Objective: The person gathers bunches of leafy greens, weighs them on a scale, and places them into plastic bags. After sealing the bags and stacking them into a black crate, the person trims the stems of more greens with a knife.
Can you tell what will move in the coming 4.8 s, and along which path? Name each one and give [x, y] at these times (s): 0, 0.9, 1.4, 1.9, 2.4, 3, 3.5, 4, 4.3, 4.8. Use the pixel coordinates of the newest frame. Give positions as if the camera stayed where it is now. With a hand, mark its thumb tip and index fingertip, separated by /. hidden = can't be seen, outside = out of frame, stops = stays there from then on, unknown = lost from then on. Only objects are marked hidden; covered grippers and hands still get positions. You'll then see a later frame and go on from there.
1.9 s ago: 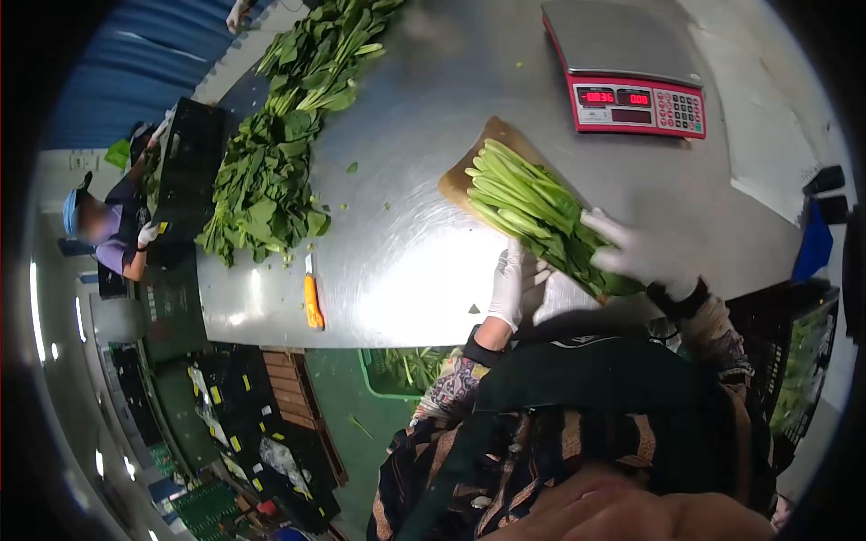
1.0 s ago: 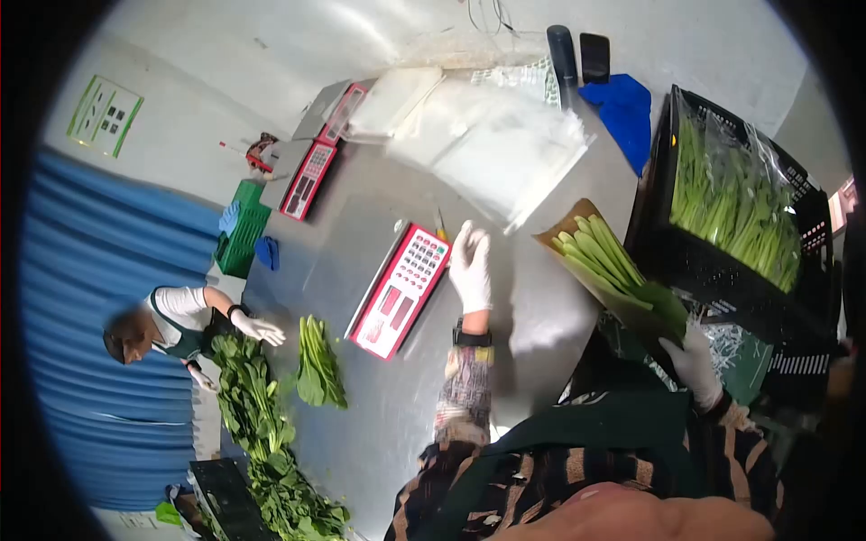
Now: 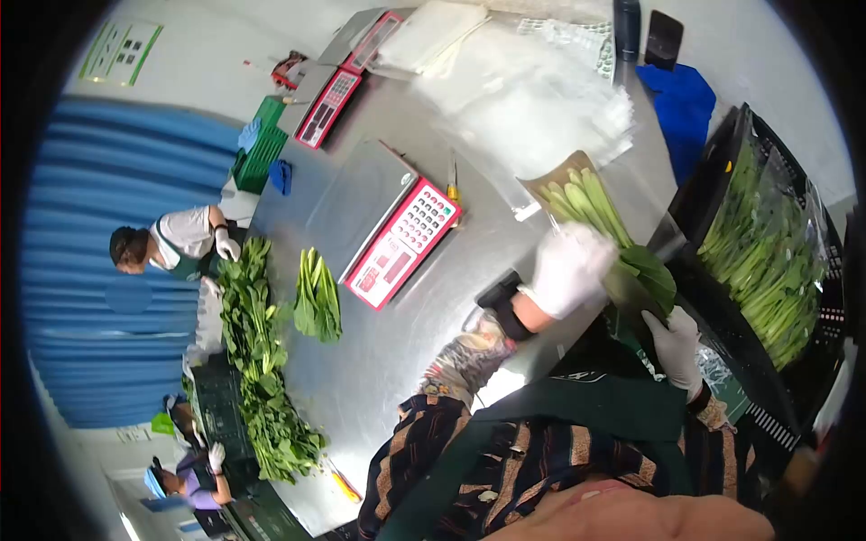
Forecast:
bunch of trimmed leafy greens: [609, 243] [390, 377] [374, 403] [361, 349] [376, 387] [380, 385] [393, 406] [393, 407] [389, 408] [394, 415]
brown wrapping sheet: [589, 216] [350, 480] [321, 492] [330, 364] [350, 255] [400, 244] stops
clear plastic bag: [548, 142] [398, 376] [385, 422] [345, 363] [415, 393] [426, 387] [453, 410] [450, 410] [439, 410] [437, 429]
left hand: [606, 255]/[604, 252] [358, 432]/[365, 420] [351, 482]/[338, 464] [282, 405]/[280, 396] [424, 445]/[414, 427] [458, 431]/[469, 428] [483, 459]/[495, 456] [482, 464]/[494, 460] [482, 465]/[493, 463] [460, 484]/[437, 481]
right hand: [646, 317]/[649, 300] [402, 442]/[351, 430] [330, 459]/[315, 456] [253, 469]/[223, 450] [442, 230]/[413, 221] [477, 355]/[483, 342] [509, 447]/[505, 445] [505, 469]/[503, 464] [509, 474]/[511, 470] [593, 389]/[576, 381]

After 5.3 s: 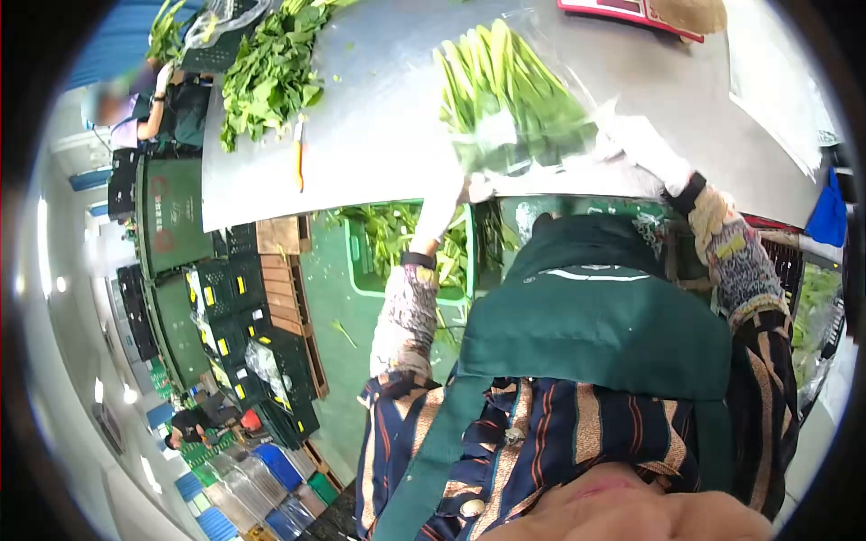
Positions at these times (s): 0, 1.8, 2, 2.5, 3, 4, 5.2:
bunch of trimmed leafy greens: [509, 101] hidden [811, 436] [789, 404] [803, 392] hidden hidden
clear plastic bag: [517, 115] hidden [813, 434] [795, 399] [806, 388] hidden hidden
orange utility knife: [299, 161] [299, 161] [299, 161] [299, 161] [299, 161] [299, 161] [261, 183]
left hand: [463, 177]/[472, 182] [796, 306]/[808, 302] [799, 381]/[804, 362] [773, 363]/[778, 349] [785, 338]/[799, 331] [450, 220]/[446, 210] [259, 181]/[244, 186]

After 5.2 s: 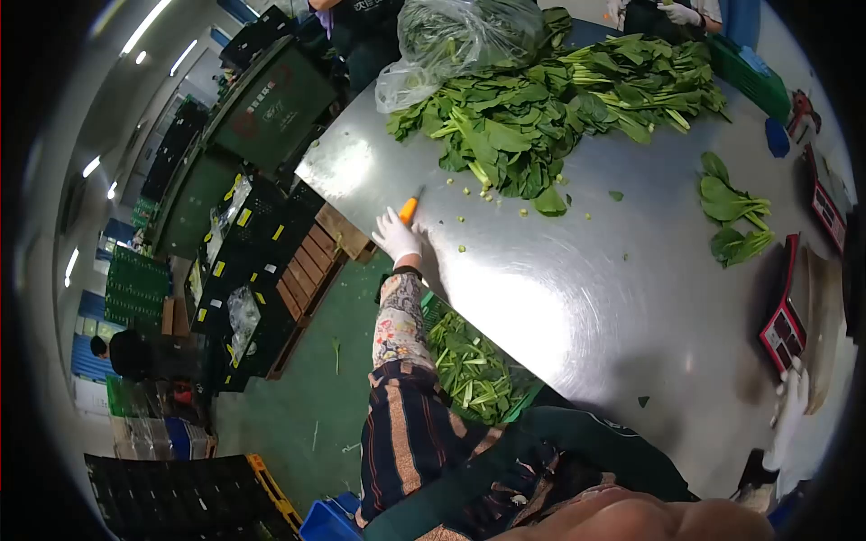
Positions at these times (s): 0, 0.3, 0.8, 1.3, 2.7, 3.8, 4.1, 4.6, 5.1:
orange utility knife: [409, 210] [367, 200] stops
curved steel knife: hidden [653, 181] [543, 121] [507, 301] hidden [571, 408] [461, 423] [476, 419] [501, 379]
large bunch of untrimmed greens: [514, 135] [510, 135] [520, 158] [580, 248] [597, 282] [569, 274] stops
single leafy stalk: hidden hidden hidden hidden hidden [493, 449] [459, 428] [466, 414] [393, 371]
left hand: [422, 222]/[403, 209] [488, 154]/[455, 154] [508, 149]/[499, 141] [496, 258]/[516, 232] [664, 270]/[678, 252] [487, 410]/[478, 393] [468, 417]/[453, 407] [476, 410]/[465, 398] [403, 366]/[395, 359]
right hand: [793, 373]/[792, 363] [648, 178]/[646, 176] [536, 143]/[543, 135] [490, 330]/[493, 319] [661, 376]/[663, 367] [578, 424]/[570, 408] [497, 426]/[483, 408] [509, 426]/[506, 417] [504, 389]/[505, 351]

